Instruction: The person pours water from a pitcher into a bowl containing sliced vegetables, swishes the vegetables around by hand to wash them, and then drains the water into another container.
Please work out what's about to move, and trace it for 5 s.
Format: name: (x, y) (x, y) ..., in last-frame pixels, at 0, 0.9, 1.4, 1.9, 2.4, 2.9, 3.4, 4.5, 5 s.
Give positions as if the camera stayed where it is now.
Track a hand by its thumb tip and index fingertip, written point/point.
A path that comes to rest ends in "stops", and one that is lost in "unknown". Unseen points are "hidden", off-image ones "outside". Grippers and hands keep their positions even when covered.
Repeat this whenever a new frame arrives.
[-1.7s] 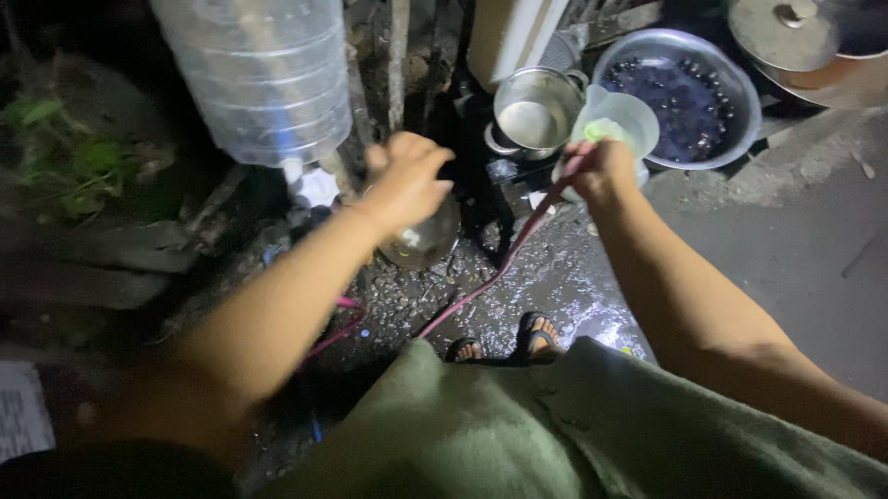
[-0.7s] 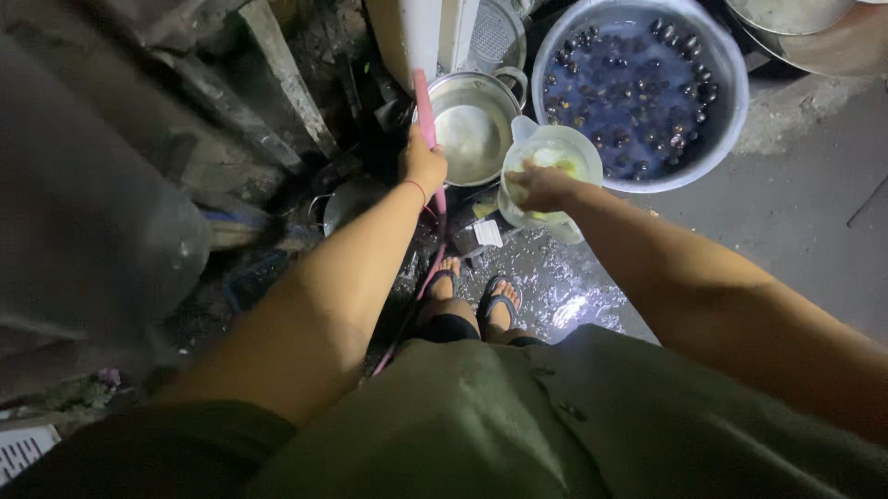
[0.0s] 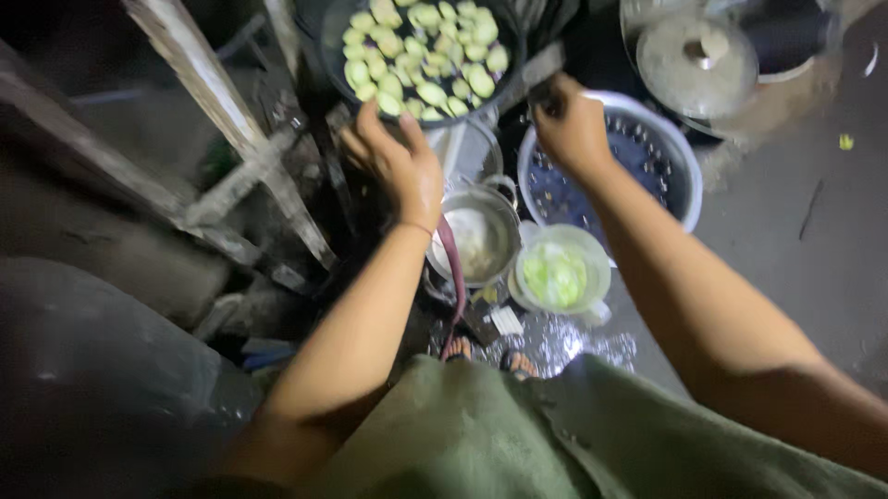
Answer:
bunch of eggplant slices: (423, 55) (434, 50) (431, 37) (452, 40) (440, 56) (446, 50) (441, 48) (449, 53) (442, 58)
left hand: (407, 125)/(377, 98) (402, 28)/(404, 35) (411, 19)/(414, 21) (394, 6)/(395, 1) (415, 12)/(416, 4) outside/(402, 10) (430, 18)/(436, 27) (417, 7)/(422, 29) (407, 25)/(401, 30)
right hand: (536, 106)/(541, 101) (413, 38)/(407, 11) (419, 60)/(426, 16) outside (413, 27)/(420, 4) (456, 9)/outside (420, 52)/(419, 17) outside (480, 27)/(470, 2)

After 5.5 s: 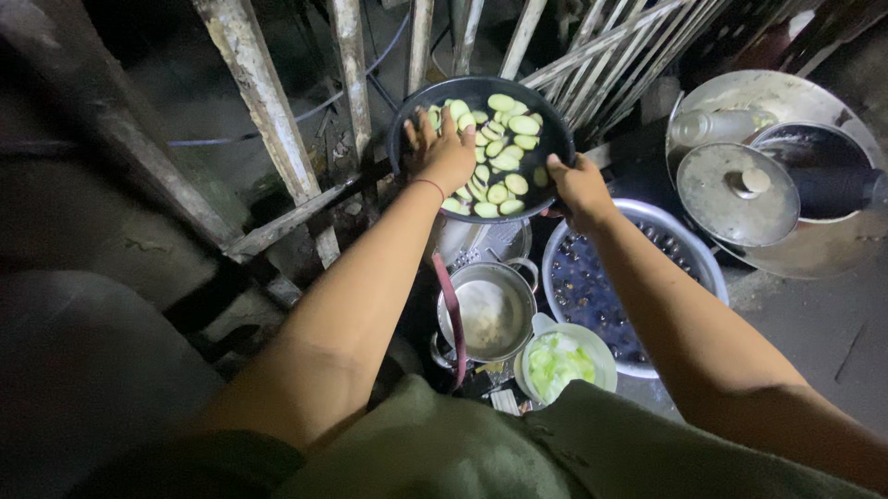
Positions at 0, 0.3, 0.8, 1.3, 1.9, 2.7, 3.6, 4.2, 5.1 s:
black plastic bowl: (480, 148) (487, 147) (533, 220) (555, 306) (539, 376) (550, 374) (567, 352) (569, 346) (591, 359)
bunch of eggplant slices: (488, 155) (497, 153) (528, 217) (528, 217) (527, 340) (510, 353) (522, 354) (521, 377) (555, 399)
left hand: (471, 127)/(445, 103) (481, 126)/(456, 95) (472, 194)/(453, 162) (453, 276)/(465, 261) (440, 358)/(453, 336) (441, 349)/(460, 329) (452, 326)/(472, 311) (452, 322)/(473, 308) (473, 328)/(489, 309)
right hand: (550, 152)/(544, 158) (561, 152)/(554, 160) (604, 227)/(595, 234) (638, 305)/(627, 307) (547, 350)/(559, 292) (494, 357)/(501, 293) (514, 336)/(513, 278) (495, 405)/(477, 342) (517, 410)/(513, 389)

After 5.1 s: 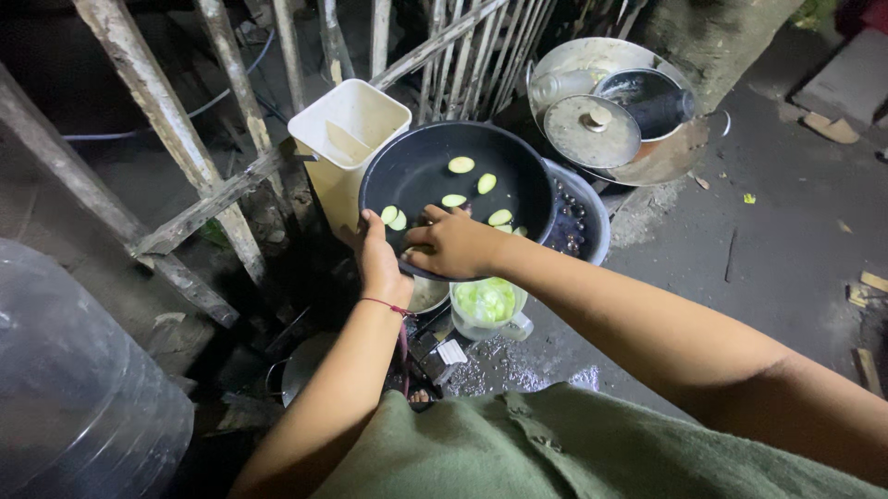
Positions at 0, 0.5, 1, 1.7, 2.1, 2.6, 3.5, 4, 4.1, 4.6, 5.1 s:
black plastic bowl: (458, 200) (460, 198) (461, 200) (411, 204) (384, 198) (391, 204) (394, 203) (396, 198) (396, 199) (398, 204) (390, 203)
bunch of eggplant slices: (437, 238) (443, 233) (443, 224) (497, 188) (474, 257) (430, 292) stops
left hand: (365, 211)/(379, 199) (371, 204)/(389, 193) (371, 206)/(387, 196) (322, 225)/(343, 212) (294, 223)/(311, 209) (298, 228)/(318, 214) (301, 226)/(325, 211) (302, 221)/(319, 208) (301, 220)/(318, 208) (306, 223)/(324, 212) (299, 228)/(321, 212)
right hand: (413, 261)/(409, 252) (422, 261)/(411, 250) (433, 241)/(419, 220) (525, 169)/(518, 155) (474, 251)/(473, 244) (516, 205)/(512, 199) (396, 219)/(405, 196) (345, 276)/(358, 253) (344, 279)/(358, 261) (366, 255)/(371, 250) (399, 149)/(401, 163)

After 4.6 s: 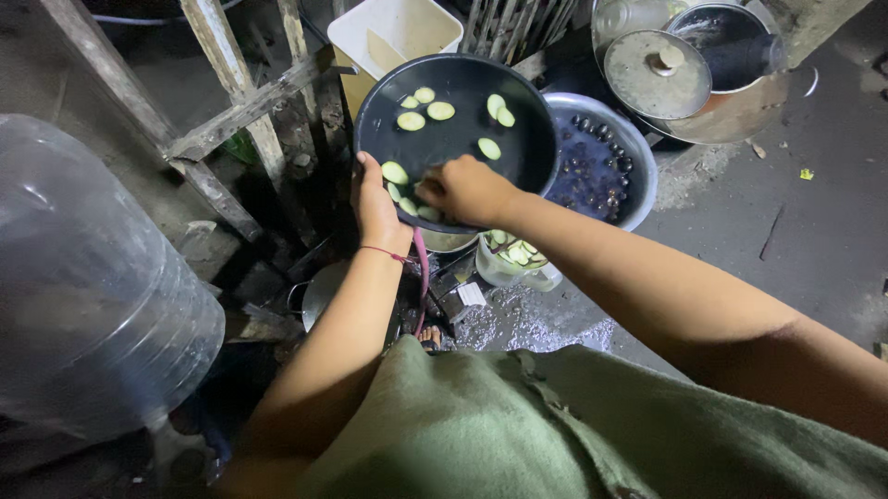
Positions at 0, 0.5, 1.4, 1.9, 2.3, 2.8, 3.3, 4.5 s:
black plastic bowl: (457, 143) (448, 140) (420, 145) (426, 151) (428, 155) (429, 154) (431, 160) (423, 145)
left hand: (360, 151)/(377, 141) (352, 155)/(374, 141) (320, 164)/(342, 151) (327, 166)/(348, 153) (328, 168)/(346, 154) (331, 168)/(351, 158) (335, 172)/(359, 167) (324, 160)/(345, 148)
right hand: (420, 193)/(424, 189) (473, 79)/(470, 96) (555, 113)/(560, 121) (417, 138)/(409, 119) (405, 151)/(410, 113) (362, 207)/(366, 204) (370, 211)/(362, 204) (537, 199)/(541, 203)

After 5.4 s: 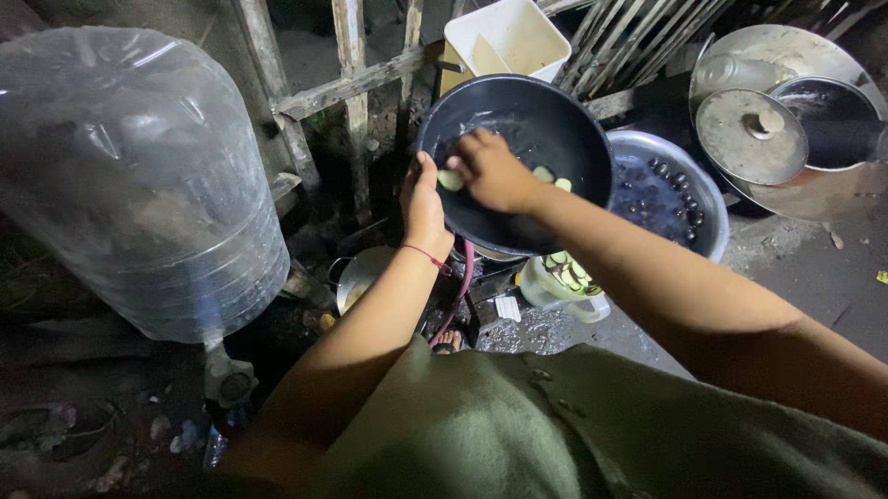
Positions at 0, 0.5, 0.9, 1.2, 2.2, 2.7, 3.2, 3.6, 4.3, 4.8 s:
black plastic bowl: (513, 164) (510, 160) (503, 165) (500, 163) (504, 167) (504, 172) (496, 172) (491, 175) (475, 180) (464, 176)
left hand: (421, 153)/(436, 147) (418, 154)/(429, 148) (413, 160)/(423, 153) (405, 161)/(421, 152) (412, 160)/(430, 151) (410, 164)/(423, 157) (406, 167)/(420, 160) (403, 169)/(417, 164) (387, 178)/(395, 172) (375, 179)/(383, 172)
right hand: (454, 165)/(456, 150) (456, 227)/(468, 226) (483, 189)/(496, 199) (619, 113)/(615, 141) (501, 149)/(508, 134) (508, 211)/(509, 193) (482, 245)/(497, 245) (615, 139)/(609, 174) (574, 227)/(576, 230) (583, 236)/(584, 227)

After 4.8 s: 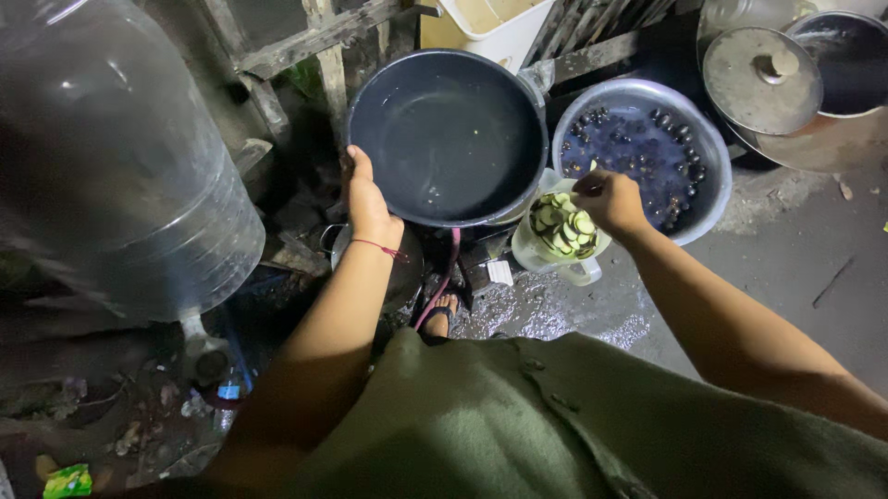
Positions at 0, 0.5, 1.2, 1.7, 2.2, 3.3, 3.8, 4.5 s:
black plastic bowl: (447, 137) (436, 167) (365, 136) (428, 118) (435, 112) (423, 129) (370, 109) (369, 123)
single eggplant slice: (592, 165) (592, 165) (592, 165) (592, 165) (585, 137) (567, 131) hidden hidden
left hand: (349, 146)/(361, 137) (346, 175)/(358, 169) (297, 135)/(306, 147) (365, 169)/(380, 158) (385, 181)/(384, 168) (355, 166)/(350, 149) (304, 138)/(287, 111) (305, 156)/(290, 134)
right hand: (578, 197)/(579, 188) (532, 146)/(509, 151) (437, 104)/(421, 107) (585, 152)/(586, 149) (577, 147)/(591, 147) (573, 131)/(571, 137) (425, 177)/(428, 171) (565, 215)/(581, 218)

